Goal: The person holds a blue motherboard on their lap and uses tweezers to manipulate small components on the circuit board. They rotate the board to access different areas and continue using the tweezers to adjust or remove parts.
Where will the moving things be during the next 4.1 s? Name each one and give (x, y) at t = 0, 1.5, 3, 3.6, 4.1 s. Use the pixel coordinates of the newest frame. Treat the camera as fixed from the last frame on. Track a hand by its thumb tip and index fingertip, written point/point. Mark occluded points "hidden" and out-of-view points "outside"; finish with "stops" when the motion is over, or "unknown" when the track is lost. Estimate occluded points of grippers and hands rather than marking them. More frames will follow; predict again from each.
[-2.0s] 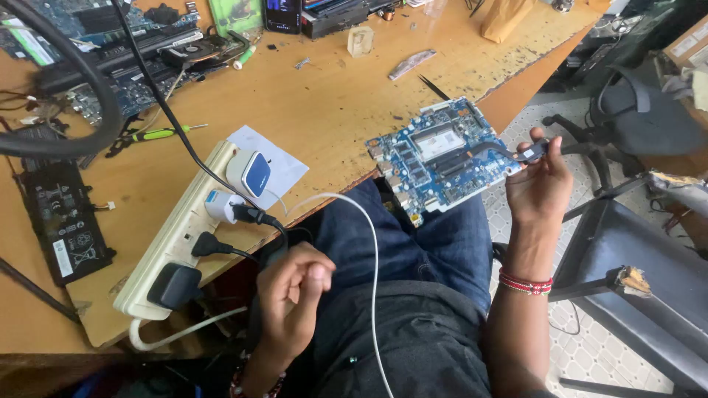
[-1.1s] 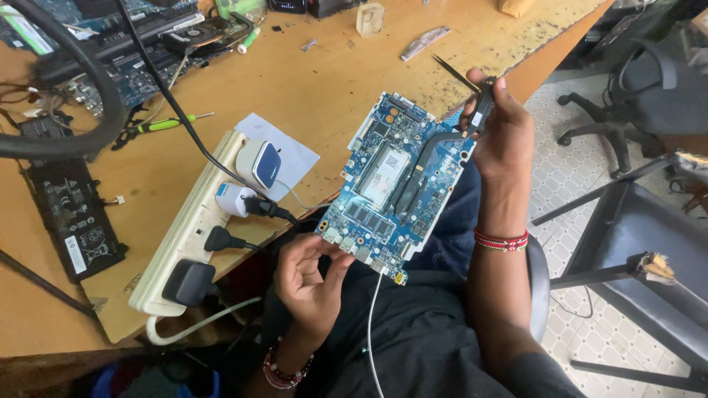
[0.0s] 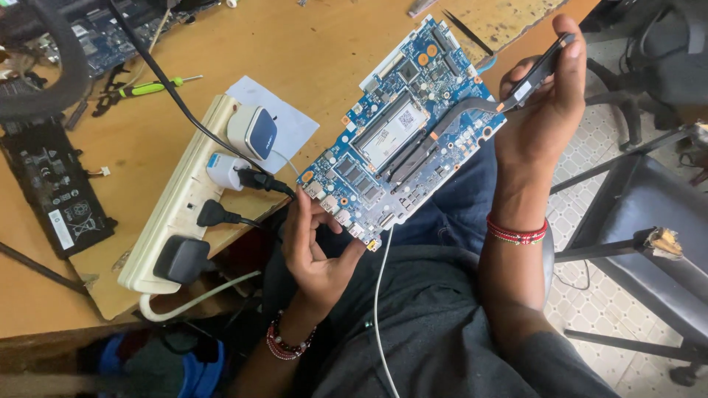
blue laptop motherboard with heat pipe: (405, 142) (395, 145) (415, 168) (408, 160) (397, 148)
black metal tweezers: (469, 34) (469, 34) (469, 34) (511, 91) (534, 75)
left hand: (368, 237)/(302, 186) (353, 228)/(273, 175) (362, 247)/(370, 237) (360, 247)/(369, 232) (355, 242)/(357, 231)
right hand: (582, 48)/(559, 27) (662, 110)/(643, 79) (486, 62)/(505, 45) (555, 52)/(535, 65) (551, 52)/(529, 61)

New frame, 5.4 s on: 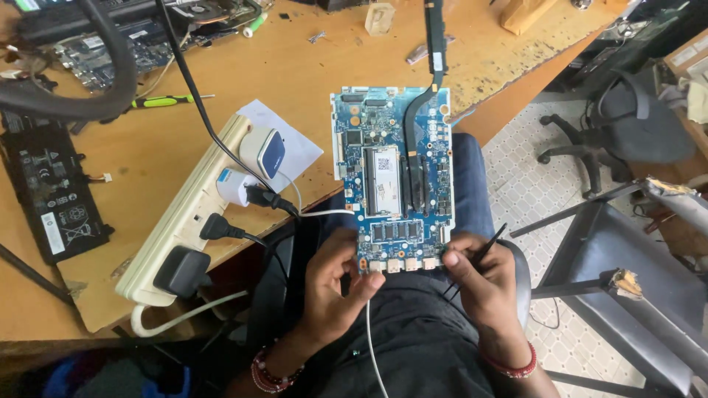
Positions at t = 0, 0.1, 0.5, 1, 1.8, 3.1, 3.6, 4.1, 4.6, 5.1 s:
blue laptop motherboard with heat pipe: (396, 177) (399, 178) (521, 136) (503, 135) (461, 145) (467, 131) (450, 144) (427, 153) (439, 159) (464, 168)
black metal tweezers: (476, 260) (487, 257) (534, 251) (525, 247) (501, 244) (507, 255) (496, 263) (490, 256) (608, 255) hidden
left hand: (379, 277)/(378, 253) (368, 273)/(354, 247) (391, 253)/(398, 245) (364, 232)/(374, 206) (381, 245)/(403, 217) (387, 265)/(387, 180) (393, 244)/(426, 234) (394, 237)/(426, 223) (398, 242)/(428, 223) (412, 258)/(438, 238)
right hand: (450, 256)/(447, 260) (462, 248)/(459, 252) (528, 235)/(518, 243) (513, 226)/(503, 232) (482, 228)/(475, 234) (492, 237)/(483, 237) (480, 245)/(472, 243) (476, 237)/(463, 241) (578, 248)/(582, 218) outside/(402, 318)

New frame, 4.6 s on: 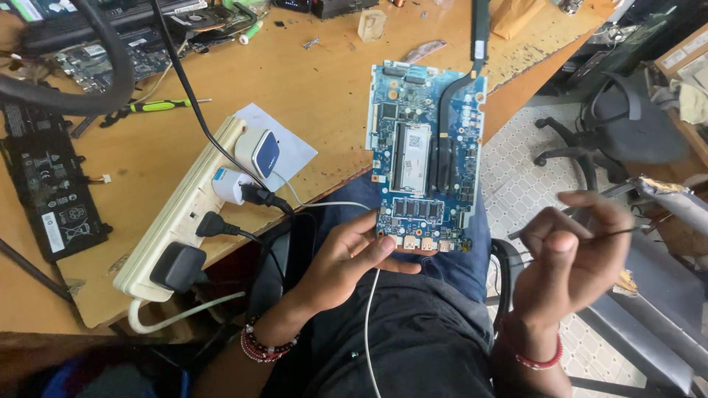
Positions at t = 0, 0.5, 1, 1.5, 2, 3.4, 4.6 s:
blue laptop motherboard with heat pipe: (427, 157) (452, 166) (455, 174) (435, 157) (448, 163) (421, 162) (429, 167)
black metal tweezers: (586, 240) hidden hidden hidden hidden (477, 225) (472, 212)
left hand: (390, 237)/(418, 220) (404, 254)/(429, 235) (407, 253)/(437, 238) (393, 249)/(421, 229) (399, 253)/(430, 233) (387, 246)/(404, 219) (390, 248)/(409, 226)
right hand: (558, 235)/(562, 208) (427, 380)/(393, 297) (416, 373)/(402, 325) (452, 373)/(455, 366) (677, 261)/(632, 246) (448, 206)/(473, 201) (447, 186)/(463, 186)

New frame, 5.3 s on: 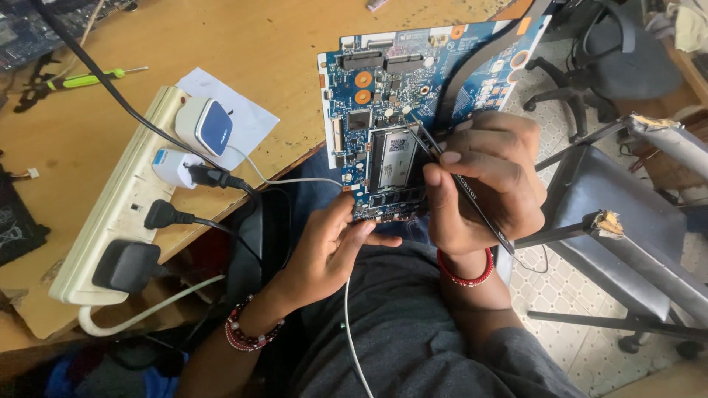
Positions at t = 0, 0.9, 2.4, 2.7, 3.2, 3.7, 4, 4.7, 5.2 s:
black metal tweezers: (460, 182) (457, 183) (458, 178) (457, 179) (553, 305) hidden hidden hidden hidden
left hand: (369, 218)/(388, 195) (370, 218)/(387, 198) (384, 235)/(384, 217) (384, 233)/(384, 217) (380, 228)/(393, 187) (388, 231)/(404, 196) (387, 235)/(404, 202) stops
right hand: (427, 157)/(452, 155) (423, 161)/(450, 156) (431, 165)/(455, 151) (434, 165)/(459, 152) (557, 360)/(565, 315) (529, 370)/(540, 385) (521, 378)/(529, 382) (521, 367)/(529, 376) (521, 378)/(521, 385)

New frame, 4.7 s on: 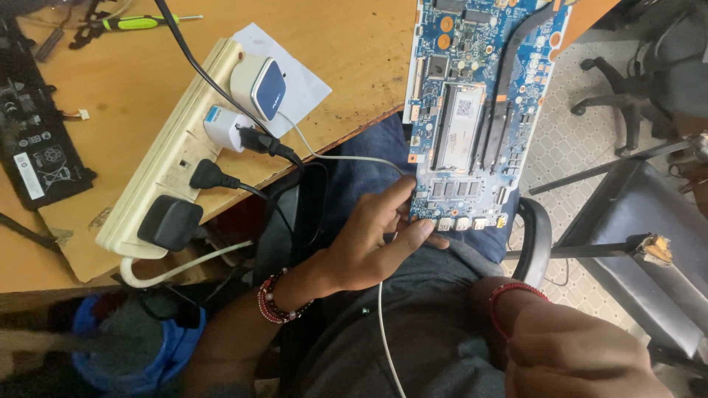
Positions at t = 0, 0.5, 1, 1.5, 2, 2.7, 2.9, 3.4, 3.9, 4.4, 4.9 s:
blue laptop motherboard with heat pipe: (477, 117) (484, 117) (485, 114) (489, 112) (481, 122) (488, 122) (490, 127) (488, 124) (485, 119) (489, 115) (477, 118)
black metal tweezers: hidden hidden hidden (589, 313) (622, 227) (624, 202) (632, 194) (632, 182) (624, 192) (614, 196) (566, 191)
left hand: (430, 221)/(452, 190) (433, 222)/(454, 192) (432, 219)/(456, 180) (430, 218)/(451, 185) (429, 223)/(452, 187) (430, 229)/(453, 193) (432, 229)/(456, 194) (428, 222)/(453, 183) (429, 217)/(452, 178) (430, 220)/(448, 173) (414, 200)/(433, 165)
right hand: (553, 375)/(556, 386) (557, 386)/(549, 393) (505, 328)/(536, 369) (601, 330)/(640, 300) (637, 185)/(631, 174) (623, 156)/(611, 155) (631, 155)/(617, 145) (645, 141)/(626, 137) (640, 148)/(625, 139) (629, 153)/(619, 145) (551, 171)/(595, 166)

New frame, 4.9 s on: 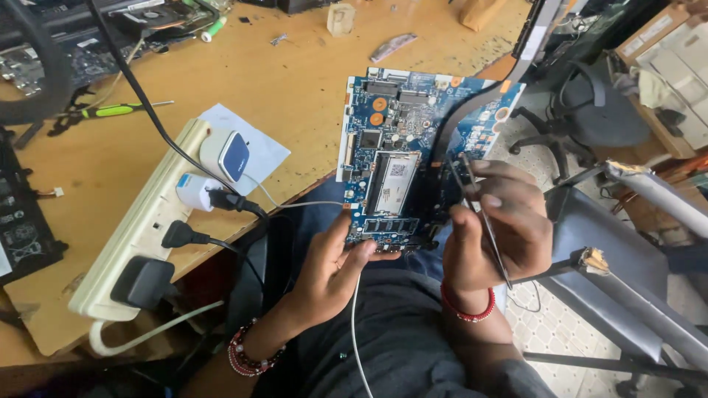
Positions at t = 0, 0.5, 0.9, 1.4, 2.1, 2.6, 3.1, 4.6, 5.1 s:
blue laptop motherboard with heat pipe: (414, 164) (423, 170) (424, 166) (425, 165) (425, 163) (428, 158) (428, 157) (422, 160) (418, 161)
black metal tweezers: (482, 219) (466, 226) (463, 222) (461, 220) (460, 227) (456, 236) (450, 237) (449, 231) (475, 227)
left hand: (372, 239)/(384, 206) (375, 243)/(391, 222) (375, 243)/(390, 222) (376, 243)/(391, 221) (374, 244)/(376, 223) stops
right hand: (467, 204)/(500, 196) (438, 199)/(462, 203) (435, 197)/(459, 201) (438, 194)/(460, 196) (434, 215)/(466, 209) (434, 237)/(450, 215) (433, 231)/(443, 214) (437, 221)/(443, 204) (458, 227)/(462, 209)

